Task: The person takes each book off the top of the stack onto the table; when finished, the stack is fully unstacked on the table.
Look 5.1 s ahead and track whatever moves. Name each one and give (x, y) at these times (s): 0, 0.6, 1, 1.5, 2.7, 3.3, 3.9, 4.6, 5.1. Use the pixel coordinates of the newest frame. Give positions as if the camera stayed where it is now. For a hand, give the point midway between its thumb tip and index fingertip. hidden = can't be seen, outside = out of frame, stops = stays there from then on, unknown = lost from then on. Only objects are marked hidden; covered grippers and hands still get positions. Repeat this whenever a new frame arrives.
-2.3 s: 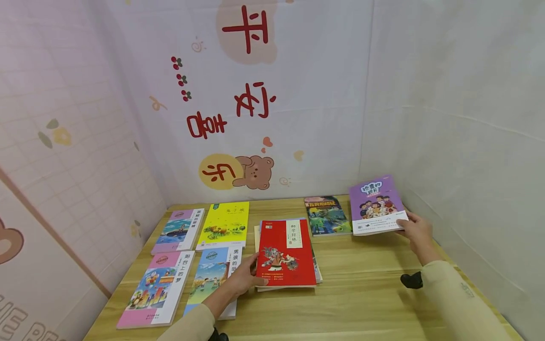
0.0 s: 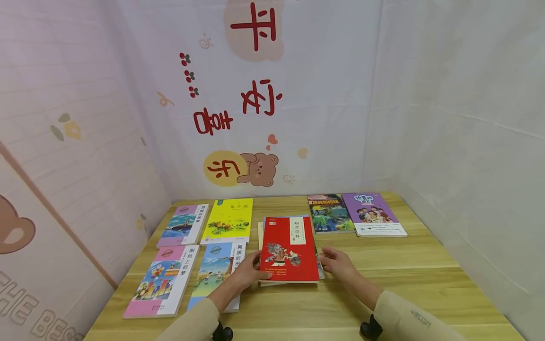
red book: (289, 249) (296, 250) (299, 250) (301, 251) (353, 250) (361, 275) (357, 281) stops
right hand: (321, 256) (321, 258) (322, 259) (325, 258) (380, 257) (388, 281) (382, 267) (337, 251) (319, 252)

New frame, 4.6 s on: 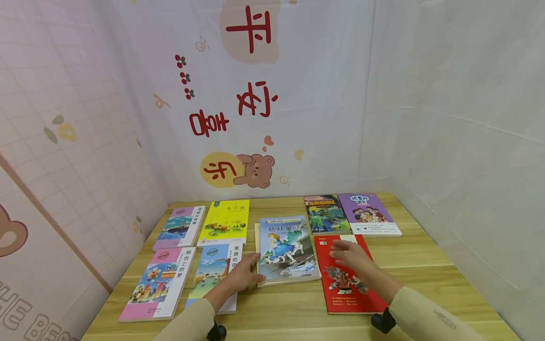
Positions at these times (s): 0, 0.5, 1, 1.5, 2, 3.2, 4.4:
blue fairy tale book with girl on cover: (288, 248) (288, 248) (288, 248) (289, 249) (289, 249) (304, 246) (344, 247)
right hand: (333, 251) (315, 252) (315, 253) (317, 252) (313, 249) (329, 246) (373, 250)

